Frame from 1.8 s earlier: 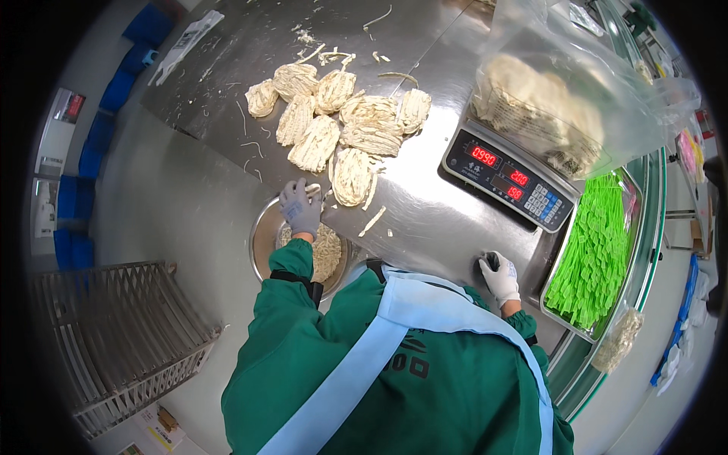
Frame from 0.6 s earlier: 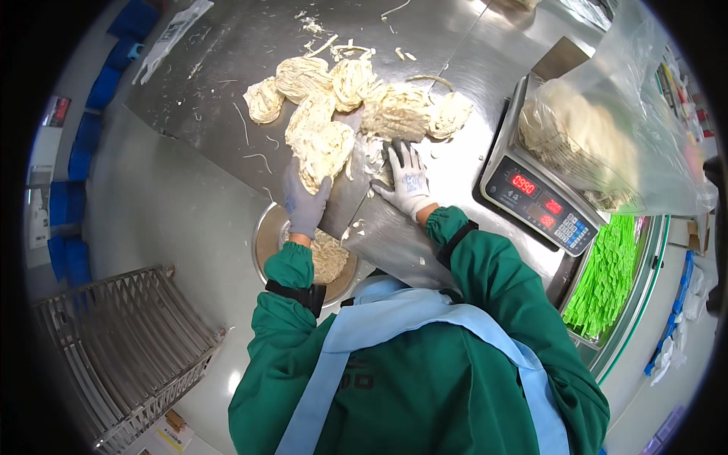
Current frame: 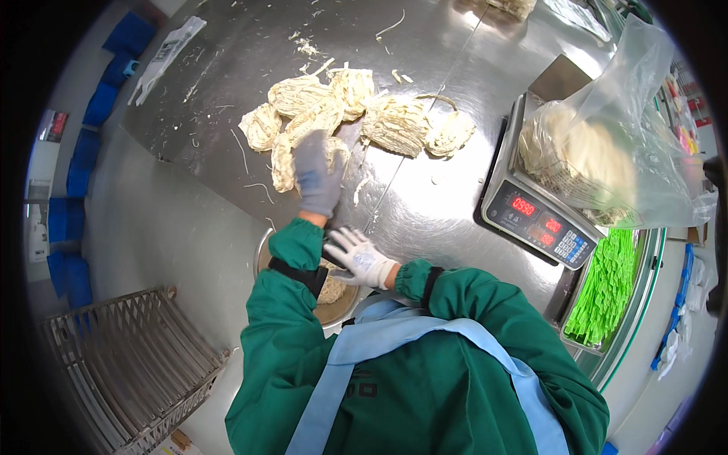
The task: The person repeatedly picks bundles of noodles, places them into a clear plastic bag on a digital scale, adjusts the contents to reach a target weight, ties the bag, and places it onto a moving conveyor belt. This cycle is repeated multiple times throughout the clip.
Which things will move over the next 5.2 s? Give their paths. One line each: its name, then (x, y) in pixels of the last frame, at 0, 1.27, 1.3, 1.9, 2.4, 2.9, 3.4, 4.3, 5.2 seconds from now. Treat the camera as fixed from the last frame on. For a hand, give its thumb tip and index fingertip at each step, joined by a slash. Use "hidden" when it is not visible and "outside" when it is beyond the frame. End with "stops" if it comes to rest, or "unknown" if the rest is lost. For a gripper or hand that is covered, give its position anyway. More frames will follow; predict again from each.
clear plastic bag of noodles: (582, 157) (582, 157) (582, 157) (582, 157) (582, 157) (582, 157) (582, 157) (582, 157) (605, 179)
oval noodle bundle: (330, 157) (318, 175) stops
wide noodle bundle: (396, 133) (376, 184) (367, 192) (426, 240) (452, 258) (444, 246) (464, 291) (429, 249) (391, 218)
small noodle bundle: (449, 133) (449, 133) (449, 133) (449, 133) (433, 132) (422, 222) (376, 225) stops
left hand: (343, 154)/(322, 132) (335, 259)/(320, 240) (358, 263)/(348, 243) (376, 240)/(372, 217) (443, 147)/(427, 131) (439, 259)/(448, 241) (482, 267)/(483, 259) (432, 221)/(428, 207) (433, 242)/(434, 226)
right hand: (336, 276)/(326, 244) (381, 185)/(393, 162) (370, 192)/(381, 169) (434, 233)/(430, 227) (462, 265)/(469, 250) (479, 235)/(468, 222) (487, 284)/(486, 268) (516, 267)/(514, 257) (687, 171)/(701, 155)

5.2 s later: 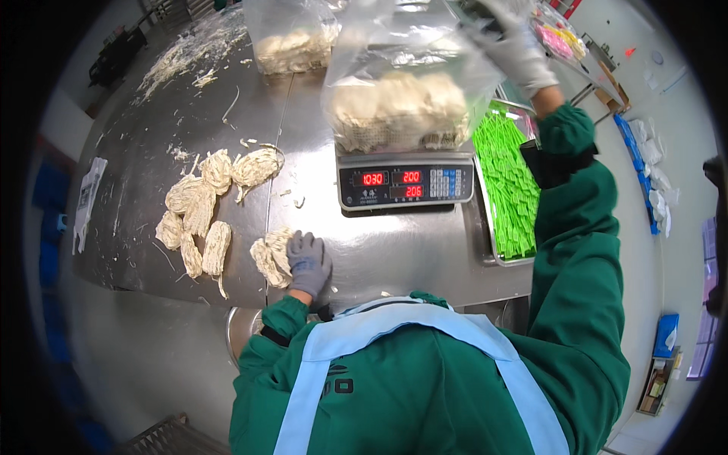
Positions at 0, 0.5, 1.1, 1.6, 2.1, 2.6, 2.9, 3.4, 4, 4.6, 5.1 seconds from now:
clear plastic bag of noodles: (400, 105) (408, 105) (445, 184) (411, 283) (404, 268) (390, 259) (404, 257) (390, 260) (392, 253) (383, 251) (395, 241)
green plastic tie: hidden (510, 199) hidden hidden hidden hidden hidden hidden hidden (542, 234) (495, 253)
left hand: (327, 255)/(321, 242) (372, 14)/(365, 24) (310, 75)/(327, 59) (458, 275)/(481, 258) (428, 262)/(439, 234) (391, 269)/(395, 240) (416, 268)/(425, 251) (405, 270)/(402, 224) (396, 264)/(396, 229) (398, 267)/(402, 237) (401, 240)/(397, 233)
right hand: (465, 29)/(467, 4) (500, 19)/(500, 22) (612, 152)/(604, 140) (481, 259)/(487, 233) (416, 279)/(411, 266) (422, 257)/(416, 245) (411, 270)/(399, 255) (380, 296)/(365, 273) (454, 229)/(446, 211) (527, 230)/(533, 232) (454, 260)/(456, 250)

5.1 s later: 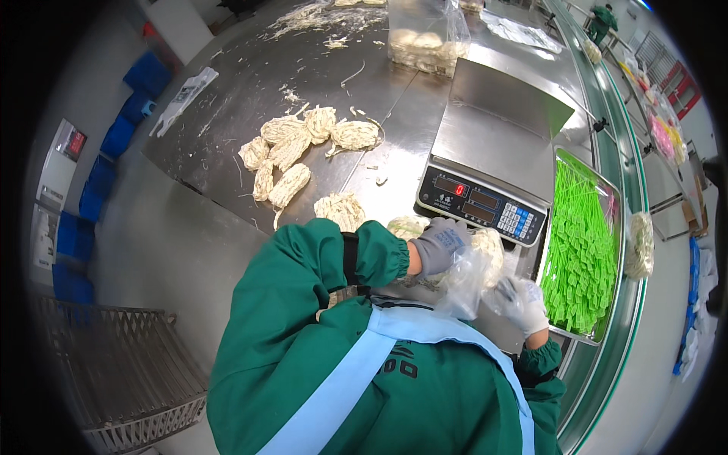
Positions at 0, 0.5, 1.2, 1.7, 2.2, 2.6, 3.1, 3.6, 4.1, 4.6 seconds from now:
clear plastic bag of noodles: (449, 256) (444, 267) (458, 263) (460, 264) (451, 267) (443, 277) (461, 269) (625, 325) (608, 357) (601, 367)
green plastic tie: (525, 297) (465, 286) (453, 256) (448, 284) (456, 248) (453, 255) (491, 211) (577, 281) (589, 341) (580, 349)
left hand: (455, 253)/(455, 246) (461, 261)/(474, 252) (441, 257)/(449, 260) (448, 260)/(460, 257) (456, 296)/(470, 287) (446, 309)/(463, 295) (441, 243)/(450, 240) (587, 328)/(598, 318) (581, 360)/(586, 353) (562, 321)/(561, 314)
right hand: (494, 292)/(500, 283) (462, 294)/(465, 285) (460, 273)/(457, 290) (458, 266)/(451, 274) (473, 244)/(478, 244) (450, 222)/(455, 226) (526, 265)/(525, 262) (587, 357)/(581, 329) (595, 383)/(596, 376) (602, 387)/(603, 398)

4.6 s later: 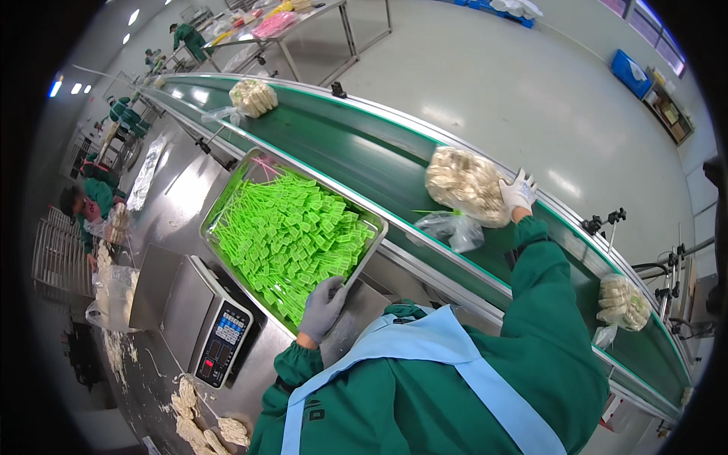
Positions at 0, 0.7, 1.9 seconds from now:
clear plastic bag of noodles: (469, 188) (450, 265) (450, 265)
clear plastic bag of noodles: (116, 298) (116, 298) (128, 307)
left hand: (346, 292)/(345, 282) (157, 369)/(154, 363) (123, 296)/(125, 292)
right hand: (505, 179)/(524, 172) (295, 365)/(301, 357) (299, 356)/(303, 354)

